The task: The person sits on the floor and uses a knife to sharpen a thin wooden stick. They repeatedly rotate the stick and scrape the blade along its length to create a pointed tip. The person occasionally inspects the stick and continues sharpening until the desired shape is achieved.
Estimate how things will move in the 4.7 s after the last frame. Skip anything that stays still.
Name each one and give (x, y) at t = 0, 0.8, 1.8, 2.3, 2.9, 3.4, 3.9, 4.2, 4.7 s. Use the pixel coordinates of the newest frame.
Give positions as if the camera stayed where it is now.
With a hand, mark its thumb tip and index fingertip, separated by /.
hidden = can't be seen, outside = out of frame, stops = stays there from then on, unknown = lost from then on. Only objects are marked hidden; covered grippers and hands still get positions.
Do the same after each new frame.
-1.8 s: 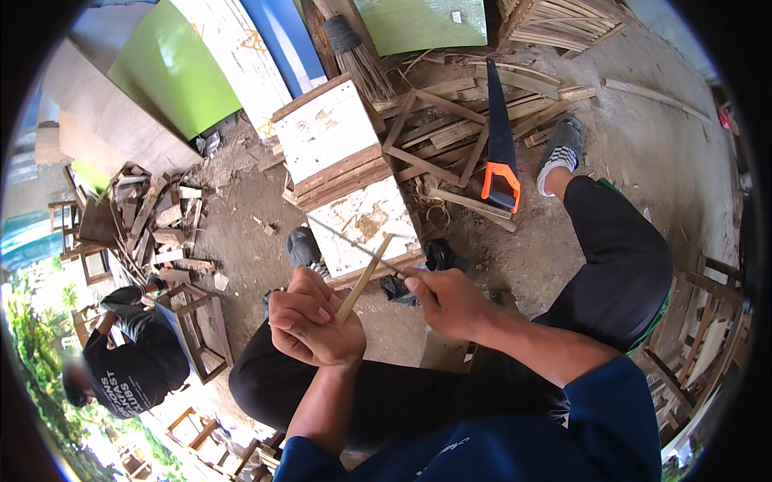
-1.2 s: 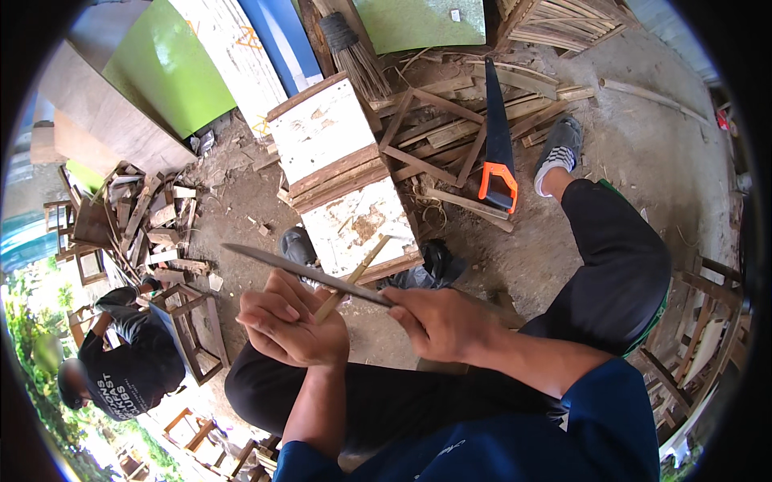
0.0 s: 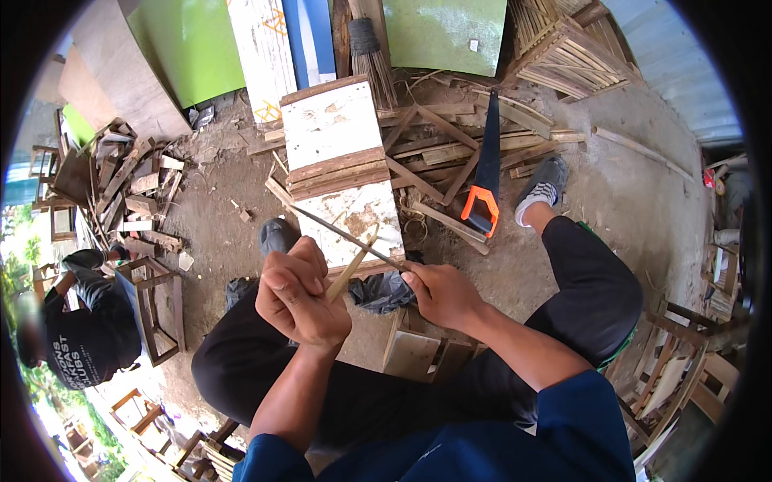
long knife with wooden handle: (367, 248) (381, 242) (374, 249) (371, 261) (377, 249) (378, 242) (388, 229) (371, 247) (351, 269)
thin wooden stick: (352, 265) (347, 271) (331, 276) (332, 277) (331, 290) (363, 269) (363, 268) (363, 267) (376, 257)
left hand: (265, 278)/(308, 290) (277, 240)/(319, 262) (272, 266)/(316, 289) (265, 284)/(310, 303) (260, 287)/(306, 305) (284, 265)/(332, 283) (282, 259)/(327, 283) (250, 252)/(310, 285) (271, 302)/(321, 319)
right hand: (406, 278)/(405, 277) (412, 260)/(418, 269) (409, 277)/(404, 269) (414, 273)/(410, 265) (424, 266)/(425, 265) (424, 264)/(428, 269) (425, 253)/(428, 258) (413, 272)/(410, 279) (398, 305)/(392, 296)

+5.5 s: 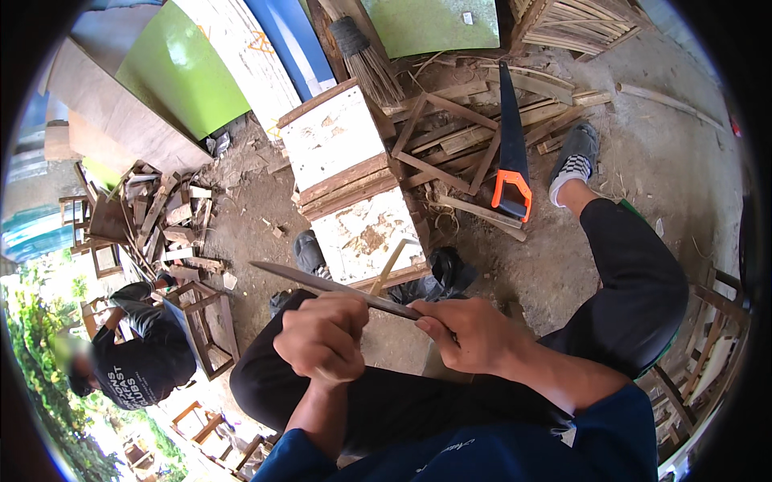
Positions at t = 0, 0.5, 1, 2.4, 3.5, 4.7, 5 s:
long knife with wooden handle: (362, 298) (367, 293) (370, 287) (398, 249) (434, 233) (428, 274) (440, 273)
thin wooden stick: (384, 274) (380, 274) (377, 273) (354, 301) hidden (332, 289) (320, 294)
left hand: (281, 368)/(341, 350) (276, 358)/(337, 351) (265, 358)/(332, 349) (274, 297)/(336, 310) (278, 229)/(353, 247) (237, 268)/(289, 281) (182, 317)/(236, 323)
right hand: (423, 317)/(419, 302) (427, 304)/(420, 295) (420, 306)/(418, 300) (439, 267)/(439, 267) (438, 264)/(449, 258) (458, 327)/(446, 284) (449, 328)/(447, 288)

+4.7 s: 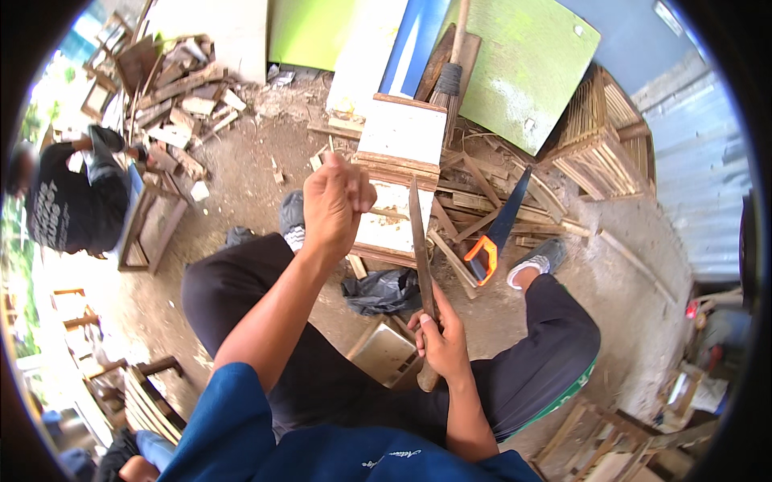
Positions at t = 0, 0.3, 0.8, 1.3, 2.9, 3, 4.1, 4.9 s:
long knife with wooden handle: (422, 263) (450, 255) (591, 225) (634, 272) (395, 249) (395, 248) (391, 263) (384, 244)
thin wooden stick: (386, 213) (392, 204) (510, 213) (577, 238) (408, 236) (408, 235) (410, 228) (395, 230)
left hand: (328, 148)/(350, 189) (250, 141)/(307, 180) (322, 94)/(385, 153) (512, 210)/(511, 200) (374, 240)/(375, 243) (371, 245)/(373, 248) (368, 250)/(370, 270) (334, 237)/(343, 259)
right hand: (425, 316)/(431, 278) (436, 300)/(445, 271) (565, 231)/(551, 238) (615, 266)/(603, 262) (418, 301)/(410, 275) (417, 301)/(409, 274) (417, 296)/(407, 272) (414, 289)/(408, 273)

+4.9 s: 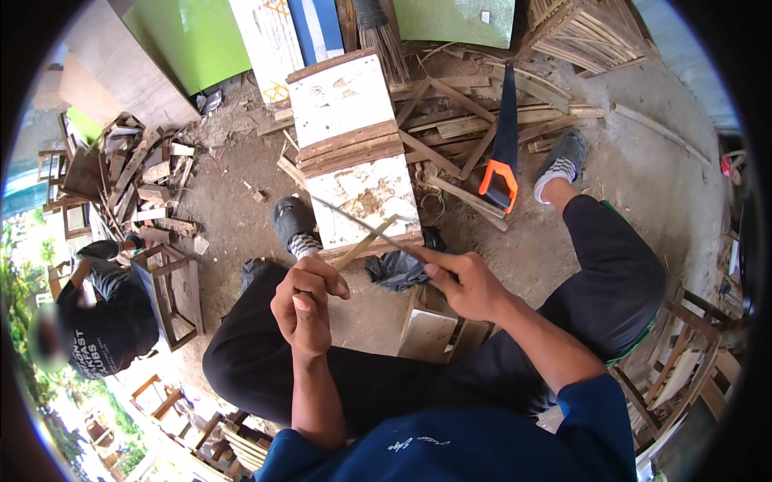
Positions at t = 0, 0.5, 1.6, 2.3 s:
long knife with wooden handle: (376, 233) (385, 223) (352, 258) (363, 242)
thin wooden stick: (363, 245) (363, 250) (388, 243) (375, 246)
left hand: (292, 301)/(325, 299) (297, 299)/(328, 298) (345, 319)/(359, 288) (341, 330)/(348, 296)
right hand: (428, 269)/(416, 251) (433, 247)/(419, 231) (409, 291)/(390, 263) (415, 286)/(396, 260)

